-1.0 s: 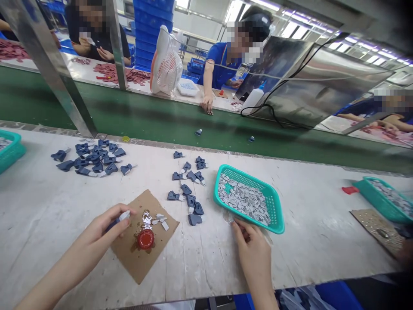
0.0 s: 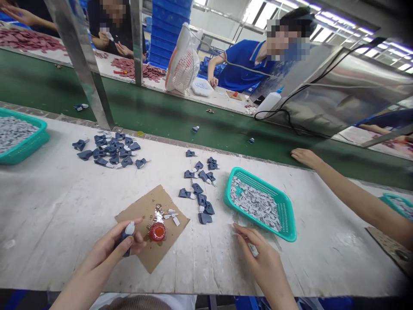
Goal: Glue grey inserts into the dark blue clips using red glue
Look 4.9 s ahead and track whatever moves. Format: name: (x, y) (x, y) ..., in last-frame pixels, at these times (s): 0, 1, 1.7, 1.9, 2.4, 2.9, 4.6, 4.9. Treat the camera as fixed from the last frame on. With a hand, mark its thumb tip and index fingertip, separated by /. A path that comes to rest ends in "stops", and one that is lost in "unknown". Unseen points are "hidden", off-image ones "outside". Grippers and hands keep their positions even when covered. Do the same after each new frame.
dark blue clip with grey tip: (127, 236) (123, 243) (122, 242) (123, 240) (120, 240) (120, 246) (147, 115) (147, 115)
small grey insert: (234, 227) (232, 228) (157, 229) (155, 229) (141, 238) (144, 243) hidden hidden
left hand: (137, 231)/(143, 223) (131, 235)/(136, 228) (132, 243)/(130, 234) (134, 241)/(132, 233) (138, 239)/(137, 232) (142, 241)/(140, 232) (186, 117)/(181, 117) (185, 125)/(182, 126)
right hand: (239, 235)/(232, 228) (232, 231)/(233, 231) (160, 230)/(155, 235) (159, 229)/(154, 235) (143, 237)/(139, 242) (146, 230)/(143, 223) unknown

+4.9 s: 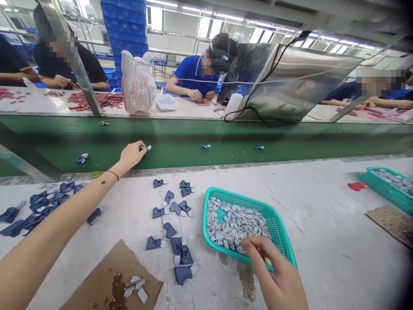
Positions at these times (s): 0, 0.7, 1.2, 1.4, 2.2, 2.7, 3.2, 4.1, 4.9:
dark blue clip with grey tip: (145, 148) (130, 156) (134, 195) (130, 197) (134, 195) stops
small grey insert: hidden hidden (199, 294) (193, 289) (192, 299) (187, 298) outside outside outside
left hand: (146, 150)/(145, 151) (136, 160)/(135, 158) (138, 201)/(141, 195) (125, 202)/(130, 197) outside/(77, 295) outside outside outside outside

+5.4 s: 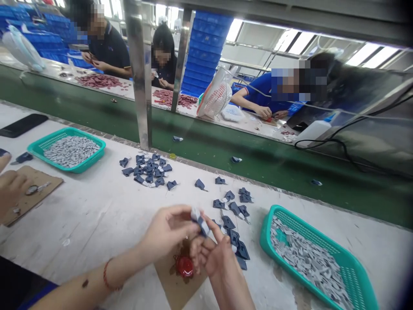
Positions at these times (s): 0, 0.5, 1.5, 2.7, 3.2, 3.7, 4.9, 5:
dark blue clip with grey tip: (201, 222) (174, 137) (171, 145) hidden hidden hidden hidden hidden
dark blue clip with grey tip: hidden hidden (222, 152) (259, 268) (201, 285) (153, 275) (164, 266) (165, 268)
small grey insert: hidden hidden hidden (262, 278) (217, 281) (192, 271) (178, 269) (179, 270)
left hand: (200, 221)/(202, 212) (186, 145)/(187, 145) (217, 156)/(211, 150) (270, 278)/(253, 275) (225, 284)/(218, 289) (167, 269)/(166, 274) (176, 270)/(177, 259) (176, 271)/(178, 260)
right hand: (222, 233)/(200, 219) (316, 265)/(303, 258) (295, 237)/(287, 237) (266, 281)/(267, 284) (223, 291)/(215, 279) (196, 273)/(192, 274) (182, 270)/(181, 277) (183, 271)/(181, 277)

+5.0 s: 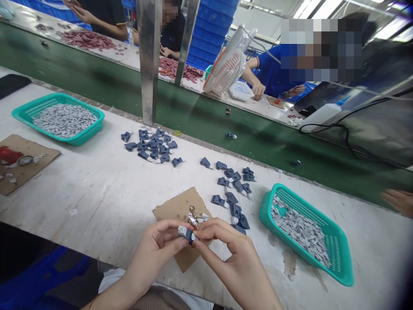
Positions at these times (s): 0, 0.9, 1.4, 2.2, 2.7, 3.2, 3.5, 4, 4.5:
dark blue clip with grey tip: (187, 234) (208, 228) (199, 121) (186, 115) (186, 115) hidden hidden hidden hidden
dark blue clip with grey tip: (231, 135) (231, 135) (231, 135) (221, 121) (265, 162) (203, 209) (181, 229) (173, 232) (182, 236)
small grey insert: (193, 237) (204, 231) hidden hidden hidden hidden hidden hidden hidden
small grey insert: hidden hidden hidden hidden (259, 260) (255, 255) (236, 248) (195, 233) (200, 236)
left hand: (190, 238)/(190, 228) (205, 231)/(207, 223) (192, 125)/(190, 125) (201, 127)/(201, 125) (222, 159)/(218, 158) (193, 204)/(194, 203) (177, 223)/(181, 220) (176, 235)/(174, 226) (185, 242)/(181, 234)
right hand: (197, 238)/(195, 243) (206, 218)/(196, 211) (306, 218)/(293, 214) (296, 220)/(291, 229) (266, 256)/(265, 266) (257, 255)/(253, 255) (236, 249)/(234, 248) (196, 235)/(191, 238) (202, 236)/(197, 235)

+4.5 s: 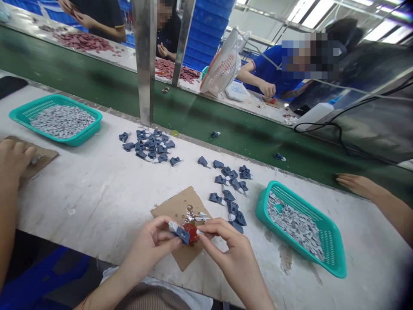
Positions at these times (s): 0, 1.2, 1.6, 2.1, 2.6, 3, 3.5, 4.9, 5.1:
dark blue clip with grey tip: (180, 232) (201, 248) (210, 236) (216, 164) (191, 116) (179, 115) hidden hidden hidden
dark blue clip with grey tip: hidden hidden hidden hidden hidden hidden (217, 127) (240, 180) (236, 193)
small grey insert: (198, 232) (209, 255) (215, 242) hidden hidden hidden hidden hidden hidden
small grey insert: hidden hidden hidden hidden hidden hidden hidden (288, 231) (294, 224)
left hand: (184, 238)/(179, 231) (203, 251)/(204, 241) (215, 239)/(210, 231) (216, 168)/(212, 161) (189, 122)/(187, 120) (173, 120)/(171, 118) (217, 132)/(216, 128) (261, 185)/(250, 186) (265, 202)/(253, 205)
right hand: (200, 232)/(195, 231) (209, 253)/(212, 248) (220, 227)/(211, 231) (267, 211)/(253, 207) (297, 222)/(284, 218) (283, 216)/(275, 220) (285, 222)/(274, 226) (293, 229)/(286, 232) (298, 227)/(289, 223)

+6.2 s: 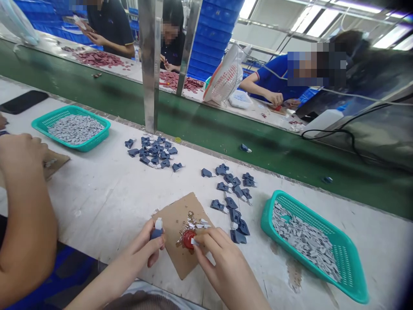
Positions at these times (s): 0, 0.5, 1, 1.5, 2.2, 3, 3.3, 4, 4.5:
dark blue clip with grey tip: (157, 230) (167, 239) (163, 233) (165, 232) (183, 242) (189, 255) (193, 245) (220, 156) (176, 122)
left hand: (166, 234)/(167, 238) (173, 237)/(175, 232) (167, 223)/(167, 229) (168, 222)/(166, 225) (184, 243)/(192, 214) (192, 259)/(204, 219) (199, 250)/(210, 219) (222, 159)/(221, 158) (180, 125)/(180, 124)
right hand: (199, 244)/(195, 248) (200, 239)/(195, 247) (199, 239)/(195, 246) (199, 241)/(194, 247) (197, 245)/(194, 251) (203, 240)/(189, 226) (203, 231)/(196, 226) (274, 225)/(257, 218) (329, 246)/(316, 242)

